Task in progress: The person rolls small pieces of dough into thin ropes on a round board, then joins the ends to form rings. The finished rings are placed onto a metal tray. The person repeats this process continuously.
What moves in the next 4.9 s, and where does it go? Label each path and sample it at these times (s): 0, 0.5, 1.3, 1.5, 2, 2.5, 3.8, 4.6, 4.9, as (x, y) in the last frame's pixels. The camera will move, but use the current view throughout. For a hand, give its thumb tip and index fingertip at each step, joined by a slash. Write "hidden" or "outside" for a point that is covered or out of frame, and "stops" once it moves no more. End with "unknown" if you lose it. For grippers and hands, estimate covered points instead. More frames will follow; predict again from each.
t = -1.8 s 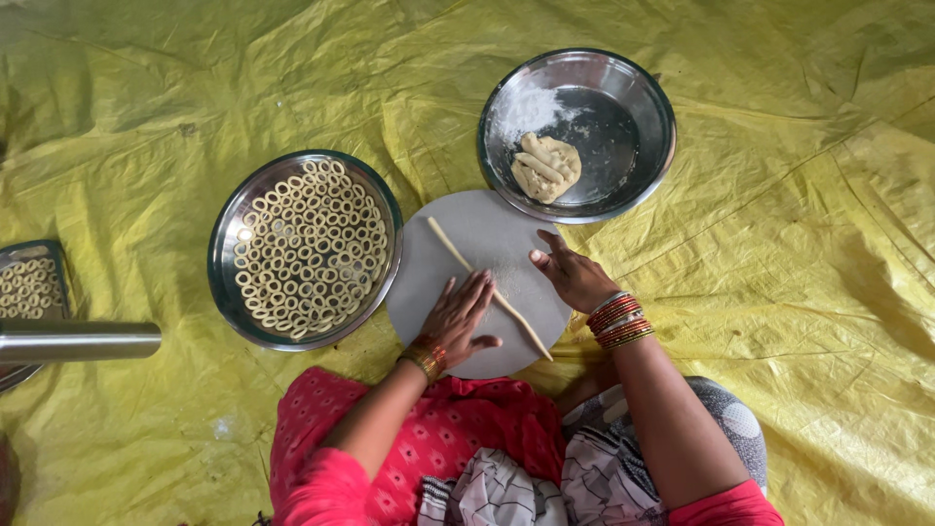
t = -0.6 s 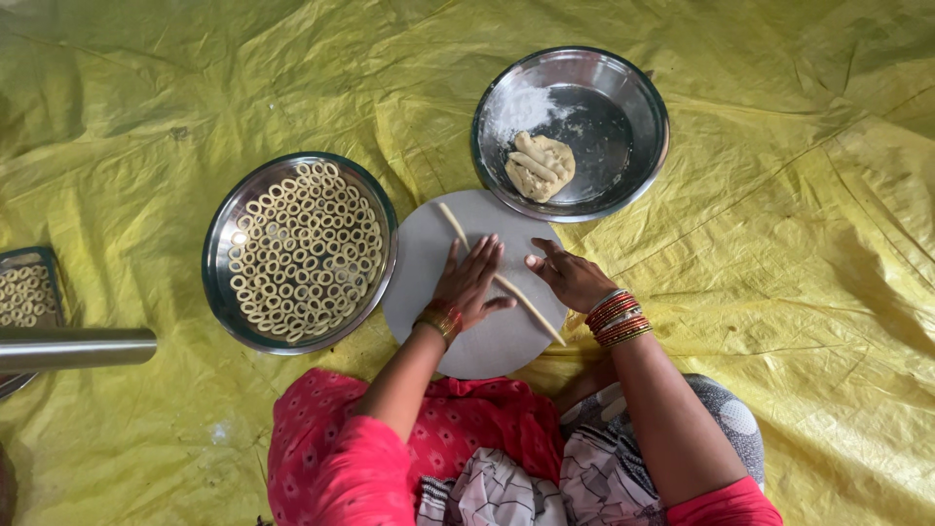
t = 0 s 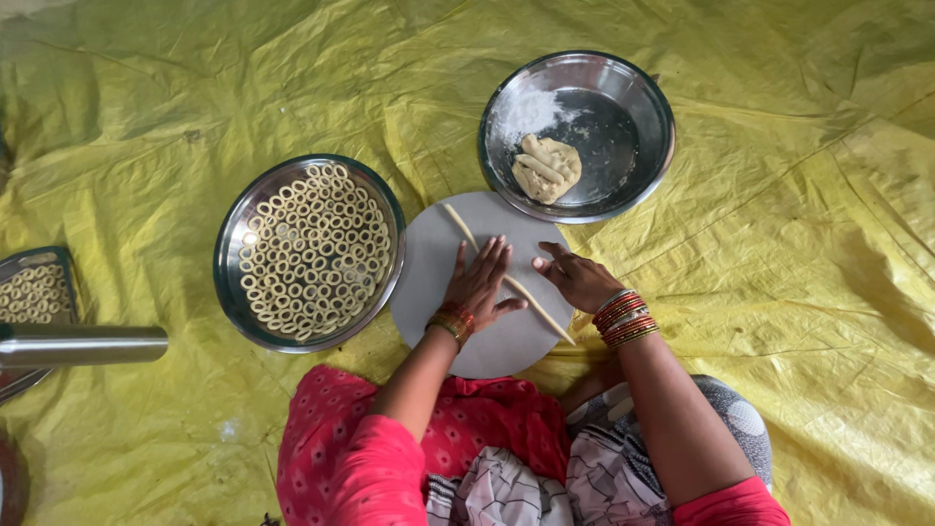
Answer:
thin dough rope: (505, 276) (493, 285) (503, 279) (490, 297) (499, 282) (487, 286) (498, 266) (494, 275) (492, 284)
left hand: (527, 306)/(507, 245) (532, 345)/(521, 275) (549, 324)/(530, 260) (519, 363)/(507, 296) (553, 330)/(536, 265) (540, 345)/(530, 280) (598, 350)/(579, 288) (485, 281)/(493, 260) (477, 283)/(482, 279)
right hand: (538, 265)/(546, 251) (535, 263)/(544, 243) (535, 266)/(534, 254) (532, 263)/(553, 278) (535, 268)/(535, 255) (529, 265)/(537, 245) (539, 257)/(554, 234) (533, 265)/(549, 242) (532, 280)/(549, 258)

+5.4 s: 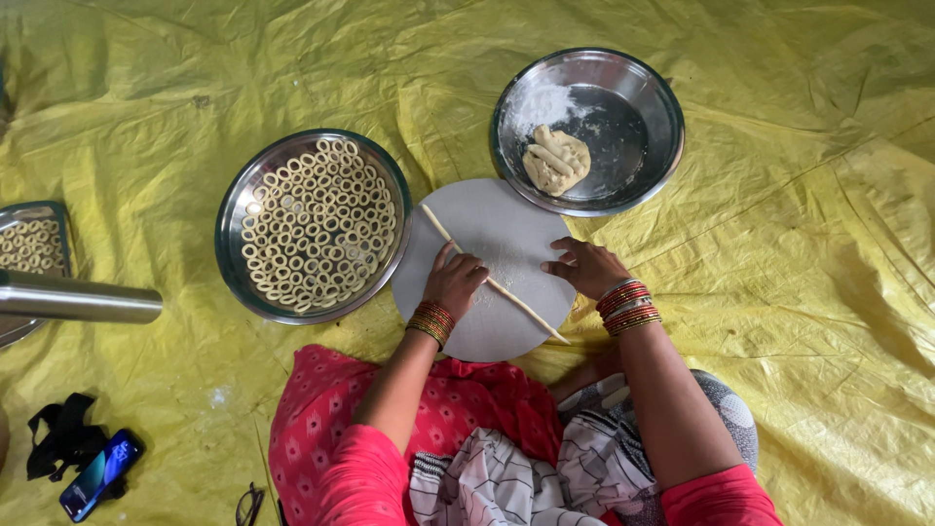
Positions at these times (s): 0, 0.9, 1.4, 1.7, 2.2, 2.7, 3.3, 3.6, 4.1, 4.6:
thin dough rope: (489, 281) (480, 281) (485, 285) (482, 279) (472, 300) (510, 307) (499, 302) (498, 281) (506, 270) (500, 280)
left hand: (475, 277)/(482, 274) (464, 279)/(455, 264) (525, 338)/(507, 326) (531, 341)/(522, 322) (490, 344)/(492, 331) (502, 320)/(514, 302) (441, 314)/(443, 307) (431, 300)/(431, 286) (334, 265)/(315, 248) (316, 274)/(308, 258)
right hand: (542, 268)/(556, 247) (528, 313)/(532, 302) (537, 311)/(531, 291) (519, 323)/(516, 302) (501, 325)/(496, 257) (520, 302)/(517, 298) (566, 272)/(565, 265) (570, 258)/(568, 244) (472, 318)/(475, 266) (424, 344)/(434, 290)

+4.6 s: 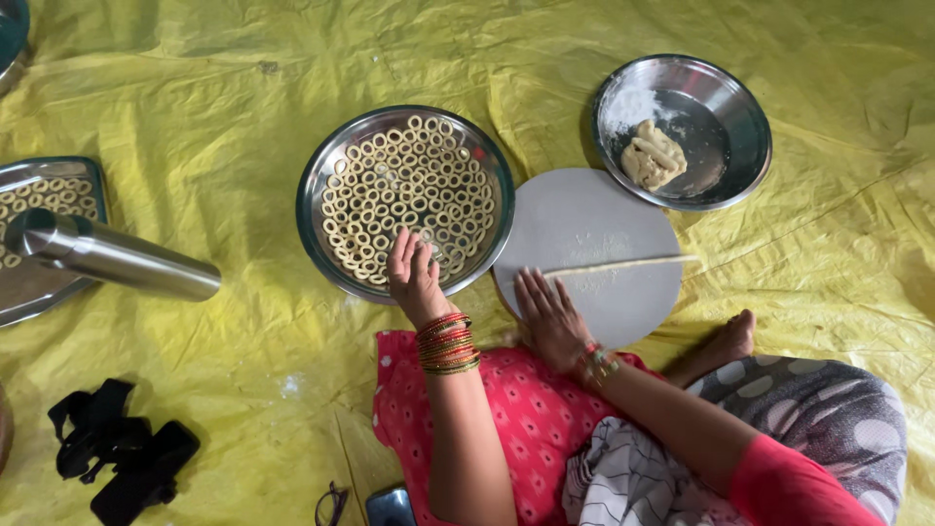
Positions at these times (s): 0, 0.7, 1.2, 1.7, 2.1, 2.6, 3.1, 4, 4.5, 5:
thin dough rope: (599, 267) (594, 269) (599, 274) (592, 262) (597, 264) (625, 248) (623, 230) (633, 237) (628, 246) (628, 247)
left hand: (422, 246)/(402, 230) (430, 246)/(417, 232) (477, 243)/(470, 232) (507, 278)/(504, 258) (499, 274)/(500, 276) (523, 260)/(519, 254) (544, 273)/(542, 266) (507, 243)/(503, 234) (496, 237)/(494, 230) (493, 238)/(492, 231)
right hand: (506, 334)/(521, 277) (500, 319)/(520, 265) (542, 330)/(549, 283) (694, 269)/(686, 244) (692, 251)/(693, 243) (729, 215)/(727, 201) (714, 214)/(717, 209) (570, 323)/(569, 274) (535, 341)/(542, 283) (526, 339)/(537, 280)

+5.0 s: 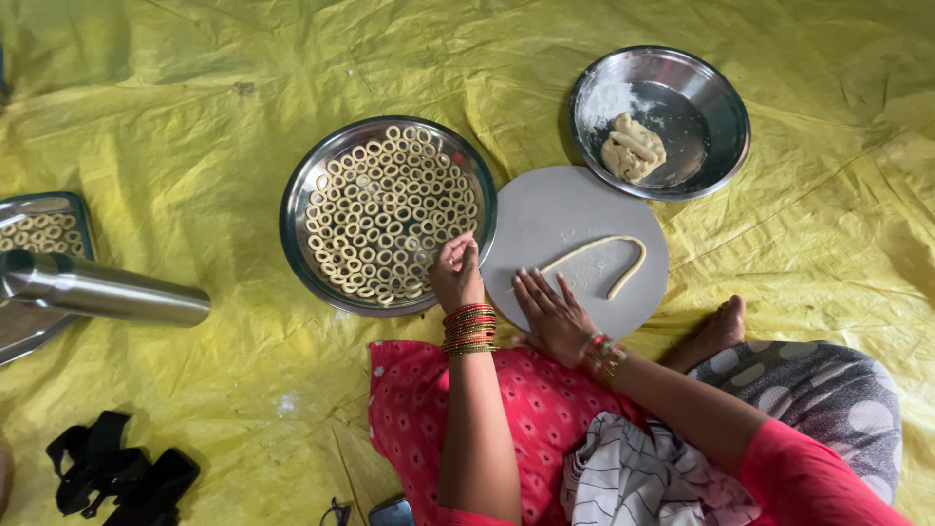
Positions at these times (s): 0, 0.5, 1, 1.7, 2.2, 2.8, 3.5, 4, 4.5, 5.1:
thin dough rope: (602, 241) (589, 241) (586, 243) (580, 243) (574, 251) (573, 258) (575, 259) (580, 259) stops
left hand: (471, 242)/(469, 236) (472, 244)/(470, 237) (493, 253)/(491, 246) (504, 297)/(496, 283) (523, 271)/(517, 265) (523, 260)/(513, 250) (541, 265)/(538, 233) (527, 256)/(509, 236) (533, 258)/(520, 239) (531, 252)/(521, 235)
right hand: (510, 339)/(517, 280) (521, 311)/(527, 255) (520, 323)/(523, 264) (524, 303)/(538, 241) (538, 279)/(533, 264) (546, 272)/(542, 260) (552, 275)/(542, 269) (553, 256)/(543, 249) (546, 261)/(544, 245) (549, 251)/(531, 252)

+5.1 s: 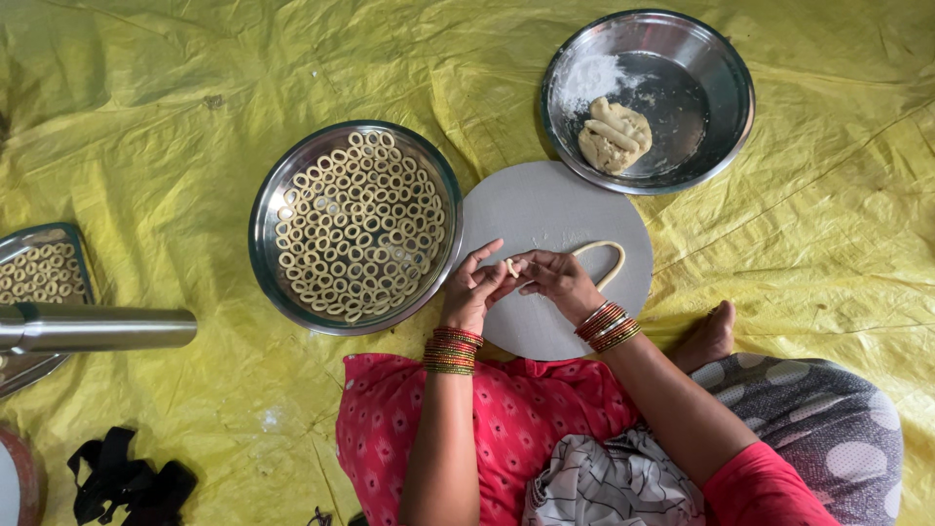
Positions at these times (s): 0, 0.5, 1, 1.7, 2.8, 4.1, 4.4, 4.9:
thin dough rope: (596, 244) (596, 244) (596, 244) (596, 244) (596, 244) (592, 245) (611, 234) (629, 244)
small dough ring: (511, 267) (513, 263) (514, 267) (442, 136) (436, 142) hidden hidden hidden
left hand: (504, 268)/(499, 245) (499, 267)/(492, 246) (506, 272)/(497, 248) (421, 242)/(403, 232) (422, 241)/(413, 228) (515, 277)/(518, 273) (523, 278)/(521, 278) (560, 298)/(560, 290)
right hand: (526, 264)/(510, 264) (534, 258)/(523, 256) (532, 266)/(521, 262) (456, 125)/(447, 127) (433, 127)/(431, 125) (649, 267)/(640, 246) (696, 196)/(695, 178) (686, 171)/(680, 148)

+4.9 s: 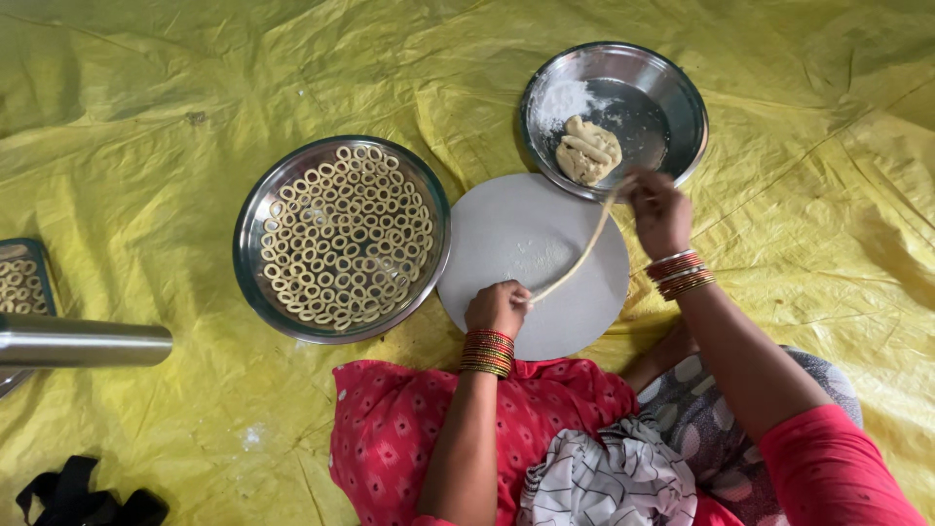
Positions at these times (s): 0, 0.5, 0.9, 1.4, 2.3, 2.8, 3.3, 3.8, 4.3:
thin dough rope: (583, 257) (580, 226) (584, 228) (577, 228) (574, 230) (579, 232) stops
left hand: (527, 305)/(526, 298) (475, 278)/(476, 268) (523, 299)/(525, 291) (500, 288)/(497, 290) (518, 277)/(512, 260) (509, 278)/(504, 266) (483, 274)/(488, 259) (481, 270)/(485, 256) (481, 267)/(483, 252)
right hand: (633, 188)/(627, 168) (522, 326)/(525, 258) (531, 332)/(534, 267) (536, 344)/(526, 280) (572, 196)/(560, 196) (619, 154)/(641, 114) (539, 349)/(531, 280) (536, 353)/(537, 285) (530, 343)/(533, 279)

